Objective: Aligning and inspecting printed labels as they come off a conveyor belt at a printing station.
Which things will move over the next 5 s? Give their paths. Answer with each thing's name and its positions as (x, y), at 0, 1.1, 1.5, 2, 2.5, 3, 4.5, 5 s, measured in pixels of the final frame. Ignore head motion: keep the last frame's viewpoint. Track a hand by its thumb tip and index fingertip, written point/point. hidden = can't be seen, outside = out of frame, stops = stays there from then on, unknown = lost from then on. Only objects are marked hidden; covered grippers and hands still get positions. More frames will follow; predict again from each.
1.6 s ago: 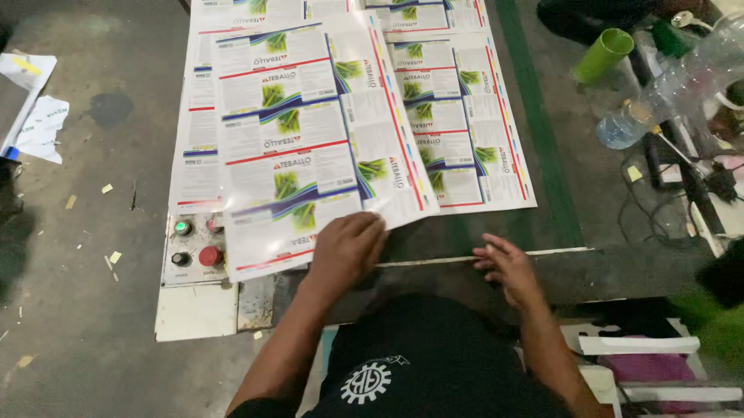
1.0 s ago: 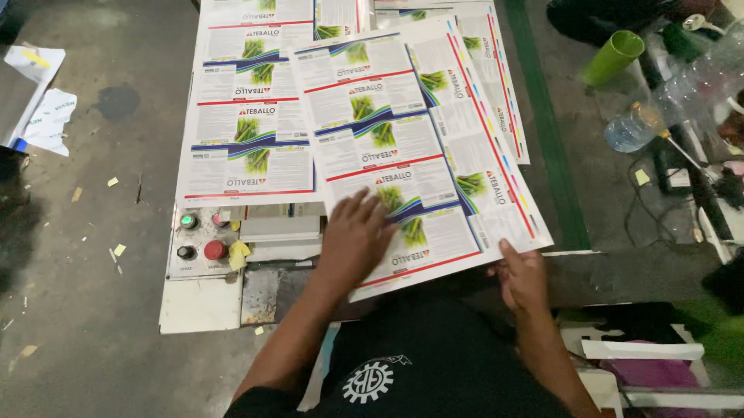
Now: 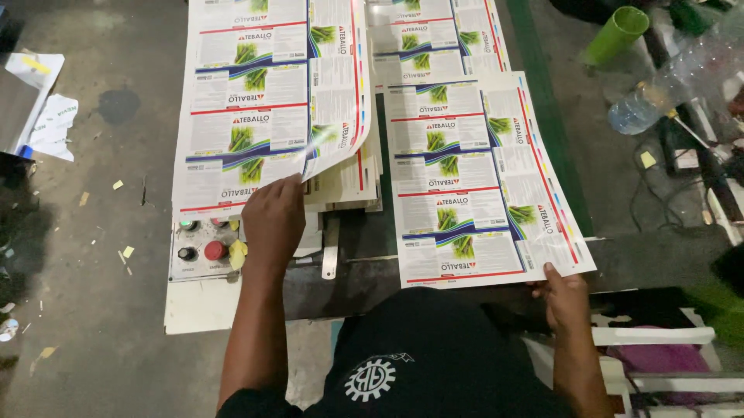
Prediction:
printed label sheet: (482, 178) (427, 27) (427, 27) (427, 27) (427, 27) (427, 27) hidden hidden
printed label sheet: (274, 102) (303, 137) (384, 151) (455, 163) (474, 177) (469, 174) (432, 41) (432, 41)
printed label sheet: hidden (257, 103) (257, 103) (257, 103) (273, 108) (277, 125) (415, 167) (471, 177)
printed label sheet: hidden hidden hidden hidden hidden (187, 112) (187, 112) (274, 106)
left hand: (299, 187)/(299, 177) (375, 227)/(374, 215) (445, 262)/(442, 237) (334, 194)/(316, 170) (312, 208)/(307, 182) (307, 200)/(307, 184) (342, 200)/(333, 177) (324, 210)/(312, 184)
right hand: (547, 265)/(543, 259) (494, 239)/(490, 226) (471, 238)/(470, 221) (534, 246)/(534, 236) (546, 260)/(546, 253) (534, 255)/(532, 250) (517, 240)/(516, 230) (544, 259)/(545, 250)

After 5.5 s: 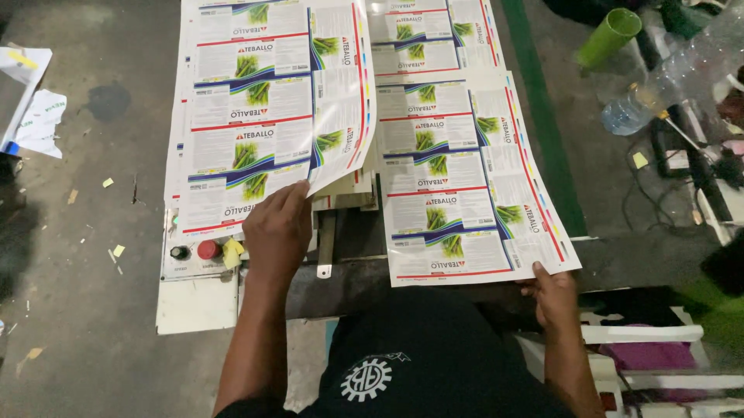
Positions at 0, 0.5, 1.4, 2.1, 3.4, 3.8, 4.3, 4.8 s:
printed label sheet: (468, 178) (449, 148) (428, 78) (428, 78) (428, 78) (428, 78) hidden hidden
printed label sheet: (277, 118) (273, 128) (353, 173) (451, 172) (445, 156) (427, 103) (362, 47) (362, 47)
printed label sheet: hidden hidden (237, 110) (237, 110) (259, 125) (244, 124) (263, 135) (361, 163)
left hand: (304, 198)/(304, 184) (310, 204)/(310, 190) (440, 273)/(434, 244) (341, 201)/(302, 165) (282, 194)/(279, 182) (284, 196)/(279, 184) (362, 226)/(360, 212) (391, 241)/(379, 214)
right hand: (535, 264)/(535, 253) (520, 219)/(519, 213) (474, 238)/(468, 228) (529, 251)/(528, 243) (520, 227)/(518, 221) (504, 165)/(502, 160) (449, 222)/(443, 208) (492, 224)/(495, 209)

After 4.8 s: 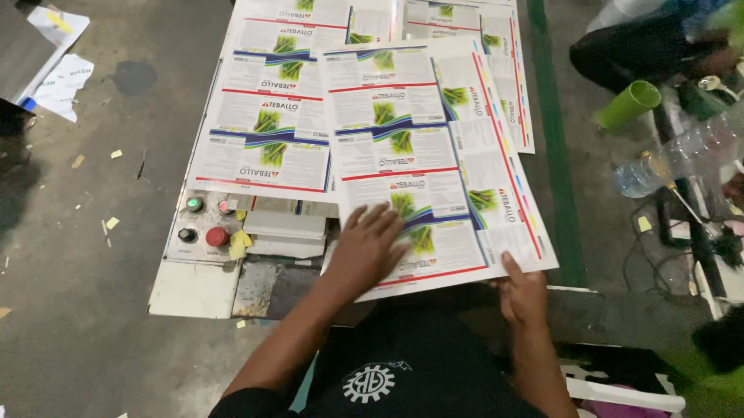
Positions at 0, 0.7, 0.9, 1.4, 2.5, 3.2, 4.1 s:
printed label sheet: (428, 166) (490, 205) (482, 191) (473, 75) stops
printed label sheet: (291, 95) (334, 100) (331, 100) (312, 97) (441, 187) (485, 206) outside
printed label sheet: hidden hidden hidden hidden (298, 100) (315, 111) (330, 134)
left hand: (410, 253)/(402, 225) (331, 201)/(333, 189) (336, 202)/(335, 196) (309, 190)/(311, 178) (370, 220)/(367, 196) (325, 203)/(329, 194) (363, 226)/(366, 212)
right hand: (504, 256)/(508, 243) (544, 295)/(548, 283) (526, 282)/(530, 273) (520, 253)/(522, 247) (525, 275)/(523, 267) (547, 299)/(545, 292) (510, 270)/(511, 258)

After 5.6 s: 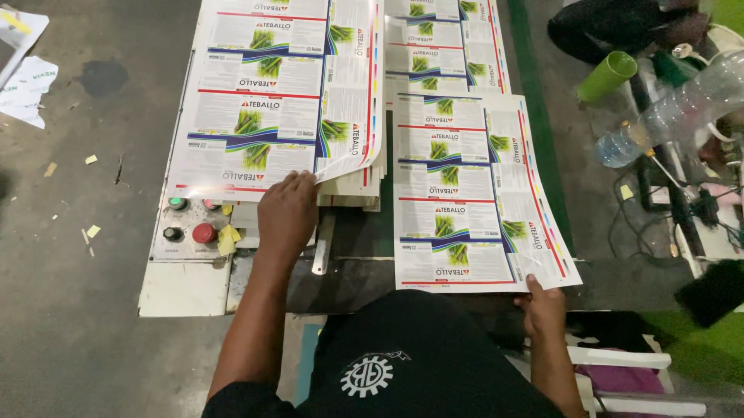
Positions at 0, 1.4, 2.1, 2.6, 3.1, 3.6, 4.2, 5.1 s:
printed label sheet: (474, 189) (497, 1) (497, 1) (497, 1) (497, 1) (497, 1) (497, 1) hidden
printed label sheet: (285, 95) (297, 96) (379, 143) (474, 169) (490, 183) (475, 153) outside outside
printed label sheet: hidden hidden (240, 66) (240, 66) (321, 71) (334, 76) (303, 76) (478, 161)
left hand: (314, 187)/(312, 180) (326, 187)/(326, 177) (436, 263)/(435, 240) (340, 191)/(316, 156) (317, 195)/(310, 165) (322, 199)/(312, 172) (319, 178)/(322, 159) (357, 194)/(344, 161)
right hand: (530, 275)/(533, 267) (478, 247)/(480, 234) (455, 233)/(449, 228) (520, 254)/(517, 248) (534, 275)/(533, 267) (502, 238)/(500, 231) (479, 243)/(474, 233) (519, 251)/(516, 246)

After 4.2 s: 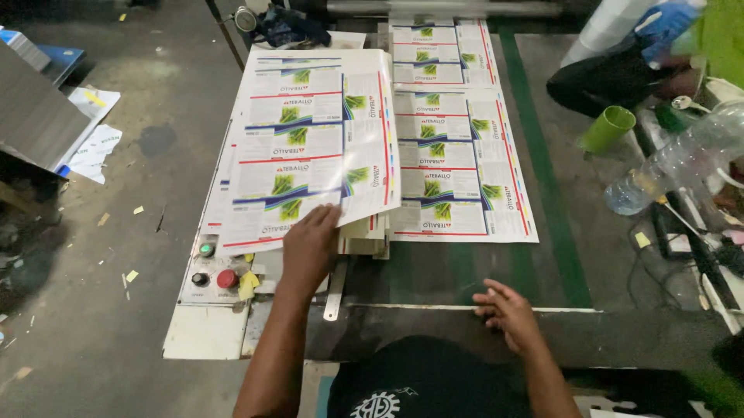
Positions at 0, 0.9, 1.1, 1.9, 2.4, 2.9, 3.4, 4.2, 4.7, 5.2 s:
printed label sheet: (314, 151) (476, 213) (486, 233) (478, 222) (538, 141) stops
printed label sheet: hidden (304, 142) (304, 142) (319, 152) (321, 155) (404, 191) (505, 236) (521, 243) (502, 207) (516, 90)
printed label sheet: hidden hidden hidden hidden hidden (286, 143) (286, 143) (345, 149) (339, 144) (338, 145)
left hand: (333, 227)/(337, 210) (369, 242)/(357, 212) (358, 250)/(333, 211) (348, 238)/(340, 221) (338, 224)/(340, 217) (440, 281)/(445, 257) (408, 249)/(399, 220) (370, 230)/(358, 216) (362, 233)/(357, 213) (358, 223)/(357, 211)
right hand: (492, 292)/(487, 283) (534, 302)/(531, 297) (545, 321)/(544, 314) (513, 299)/(509, 294) (493, 299)/(485, 292) (445, 262)/(437, 255) (546, 310)/(541, 299) (542, 326)/(537, 317) (527, 283)/(521, 279) (521, 257)/(513, 253)

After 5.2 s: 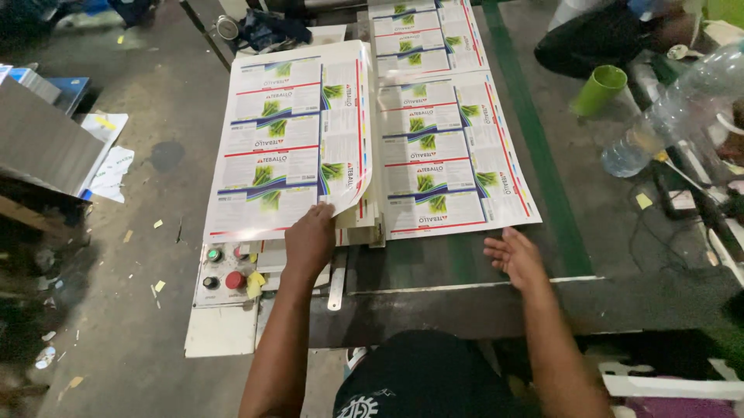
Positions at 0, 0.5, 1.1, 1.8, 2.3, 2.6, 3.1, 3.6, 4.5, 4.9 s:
printed label sheet: (293, 145) (369, 183) (451, 209) (476, 214) (466, 175) (440, 79) stops
printed label sheet: hidden (257, 150) (257, 150) (311, 155) (329, 159) (342, 162) (411, 179) (475, 198) (465, 214) (459, 185)
printed label sheet: hidden hidden hidden hidden hidden (323, 128) (323, 128) (323, 128) (326, 153) (324, 155)
left hand: (331, 218)/(330, 206) (442, 270)/(439, 244) (355, 238)/(321, 202) (328, 220)/(328, 208) (334, 234)/(334, 220) (347, 245)/(350, 230) (455, 288)/(451, 258) (352, 229)/(324, 198) (328, 232)/(330, 219) (331, 235)/(331, 221)
right hand: (507, 232)/(500, 229) (451, 252)/(444, 241) (534, 283)/(534, 273) (545, 303)/(546, 291) (518, 242)/(515, 235) (516, 250)/(519, 243) (455, 270)/(443, 261) (531, 279)/(527, 272) (529, 297)/(524, 292) (516, 258)/(514, 253)

